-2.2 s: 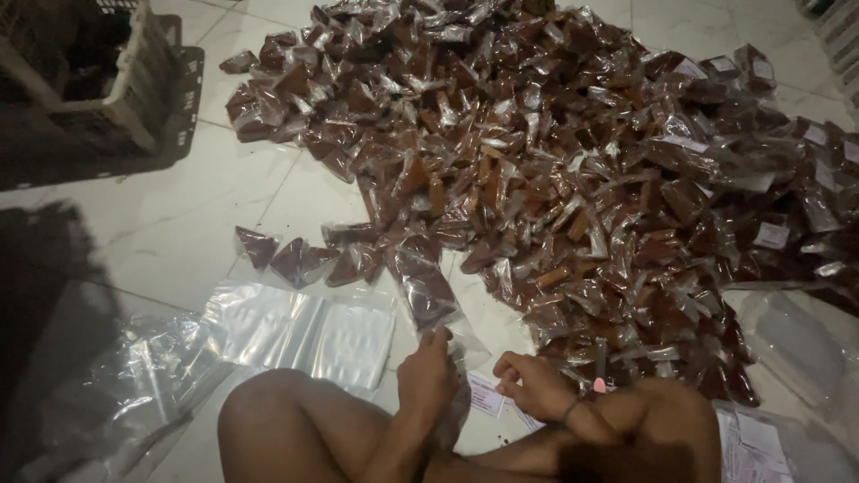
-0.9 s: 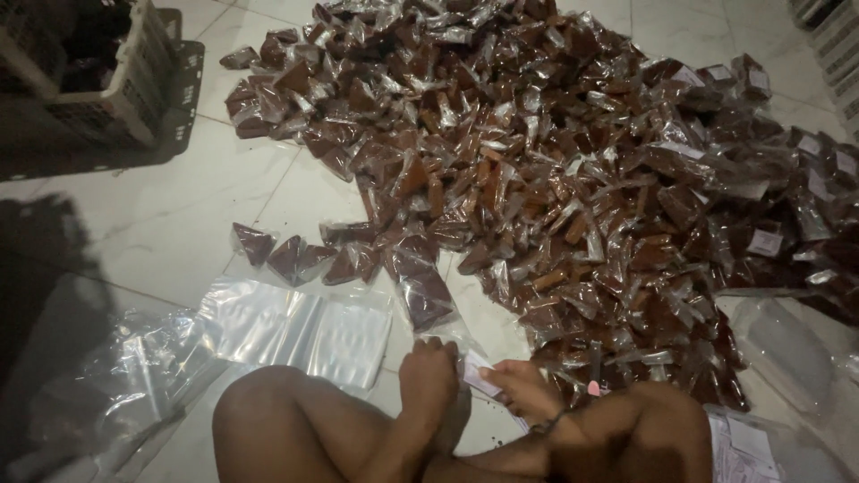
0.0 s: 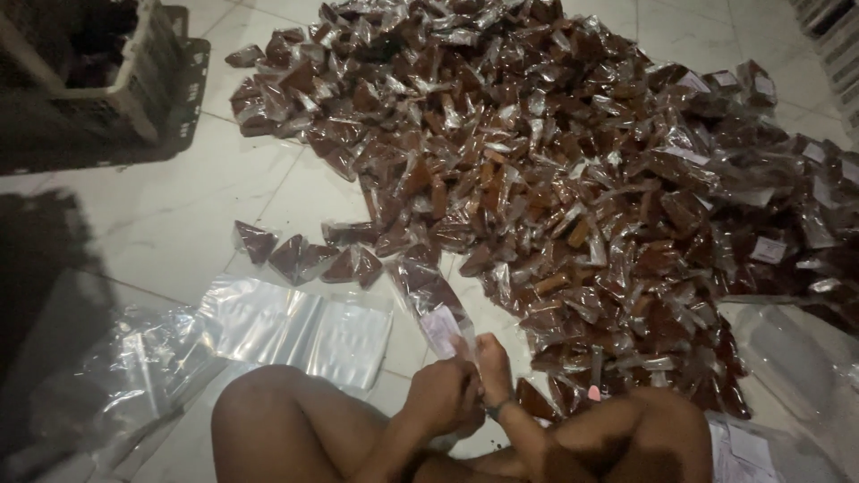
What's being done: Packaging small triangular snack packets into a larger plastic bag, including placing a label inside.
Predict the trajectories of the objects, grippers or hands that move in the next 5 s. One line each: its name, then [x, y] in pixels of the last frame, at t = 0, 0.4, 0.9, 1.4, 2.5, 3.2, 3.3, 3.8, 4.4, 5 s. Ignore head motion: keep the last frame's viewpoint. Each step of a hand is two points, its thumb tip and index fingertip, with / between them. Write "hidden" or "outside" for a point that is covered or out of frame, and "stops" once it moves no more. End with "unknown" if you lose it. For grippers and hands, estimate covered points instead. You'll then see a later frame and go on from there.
white printed paper label: [442, 330] [446, 324] [439, 314] [437, 307] [436, 300] [439, 305] stops
brown triangular snack packet: hidden hidden hidden hidden [564, 255] [442, 318] [443, 321] [491, 349] [496, 340] [516, 340]
brown triangular snack packet: hidden hidden hidden hidden hidden [489, 214] [497, 220] [535, 338] [508, 342] [523, 336]
left hand: [476, 393]/[470, 397] [477, 392]/[478, 401] [479, 392]/[473, 397] [482, 394]/[465, 341] [478, 337]/[469, 322] [408, 293]/[440, 278] [409, 293]/[438, 275] [499, 366]/[486, 304] [484, 337]/[497, 311] [456, 386]/[458, 375]
right hand: [465, 340]/[469, 351] [462, 336]/[463, 325] [474, 321]/[460, 339] [468, 341]/[461, 328] [552, 283]/[548, 285] [483, 229]/[479, 204] [491, 235]/[491, 211] [541, 343]/[539, 310] [499, 357]/[505, 330] [511, 357]/[526, 317]

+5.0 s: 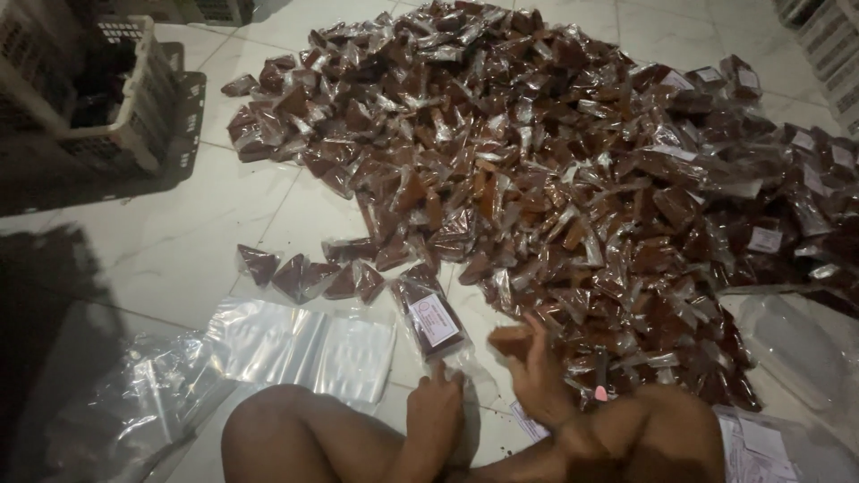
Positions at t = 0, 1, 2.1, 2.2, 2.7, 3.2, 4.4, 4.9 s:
clear plastic bag of snack packets: [431, 318] [436, 322] [520, 397] [509, 386] [526, 416] [528, 416] [515, 427] [515, 417]
brown triangular snack packet: [507, 343] [469, 360] hidden hidden hidden hidden hidden hidden
brown triangular snack packet: [514, 339] [476, 357] hidden hidden hidden hidden hidden hidden
left hand: [452, 395]/[454, 383] [479, 408]/[491, 386] [489, 386]/[472, 313] [509, 416]/[503, 340] [507, 394]/[513, 399] [528, 444]/[519, 421] [528, 452]/[536, 414] [503, 404]/[504, 393]
right hand: [503, 361]/[516, 321] [477, 368]/[477, 357] [553, 411]/[524, 382] [538, 411]/[512, 390] [568, 402]/[562, 390] [564, 398]/[554, 390] [557, 441]/[549, 439] [522, 402]/[516, 391]

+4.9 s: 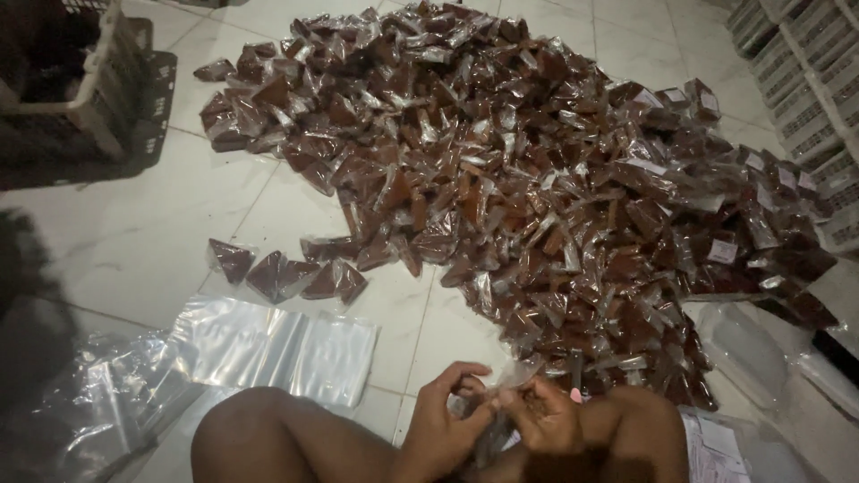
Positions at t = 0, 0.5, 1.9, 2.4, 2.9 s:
clear plastic bag of snack packets: [494, 419] [495, 431] [505, 412] [509, 418] [518, 420]
small metal stapler with pink end: [576, 377] [576, 377] [590, 367] [557, 377] [555, 372]
left hand: [489, 406]/[490, 395] [492, 399]/[498, 402] [511, 389]/[509, 400] [530, 398]/[529, 403] [530, 460]/[514, 383]
right hand: [505, 403]/[500, 393] [505, 410]/[502, 390] [590, 340]/[586, 366] [586, 346]/[561, 359] [581, 328]/[555, 346]

